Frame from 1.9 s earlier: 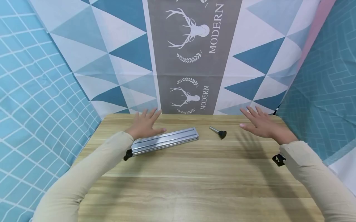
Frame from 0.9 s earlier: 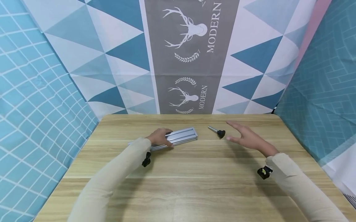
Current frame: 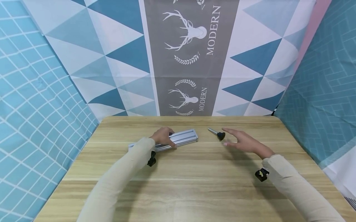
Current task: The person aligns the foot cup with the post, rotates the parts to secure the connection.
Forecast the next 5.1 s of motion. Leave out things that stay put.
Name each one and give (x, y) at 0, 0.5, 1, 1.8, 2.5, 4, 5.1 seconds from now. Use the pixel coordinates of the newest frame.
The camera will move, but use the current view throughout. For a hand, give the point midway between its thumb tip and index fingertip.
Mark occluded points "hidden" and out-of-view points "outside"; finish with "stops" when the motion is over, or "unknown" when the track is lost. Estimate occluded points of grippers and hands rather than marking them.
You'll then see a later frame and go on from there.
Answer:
silver aluminum extrusion post: (165, 141) (165, 141) (167, 129) (174, 121) (173, 125) (182, 130) (183, 130)
left hand: (172, 142) (172, 143) (168, 129) (172, 114) (171, 120) (177, 132) (178, 133)

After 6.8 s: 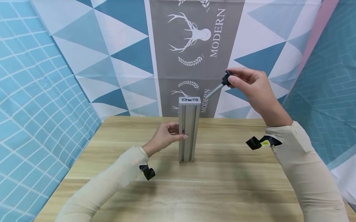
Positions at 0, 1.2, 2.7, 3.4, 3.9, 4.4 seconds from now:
black foot cup with threaded stem: (221, 84) (200, 83) (196, 82) stops
right hand: (226, 74) (200, 71) (189, 75) (192, 73) (192, 71) (191, 74)

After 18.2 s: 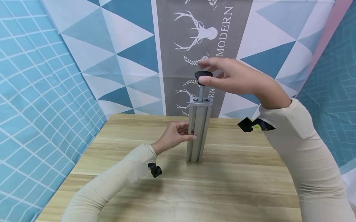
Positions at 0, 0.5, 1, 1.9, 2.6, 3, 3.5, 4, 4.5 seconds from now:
silver aluminum extrusion post: (197, 132) (198, 132) (198, 132) (199, 132) (206, 129) (214, 128) (221, 128) (213, 139) (191, 143)
black foot cup with threaded stem: (202, 83) (203, 84) (203, 83) (203, 84) (222, 80) (239, 82) (255, 88) (257, 106) (238, 118)
left hand: (193, 135) (193, 135) (193, 135) (193, 135) (201, 129) (210, 128) (219, 127) (212, 138) (193, 143)
right hand: (197, 74) (199, 79) (195, 73) (197, 76) (221, 73) (239, 74) (257, 79) (259, 102) (240, 113)

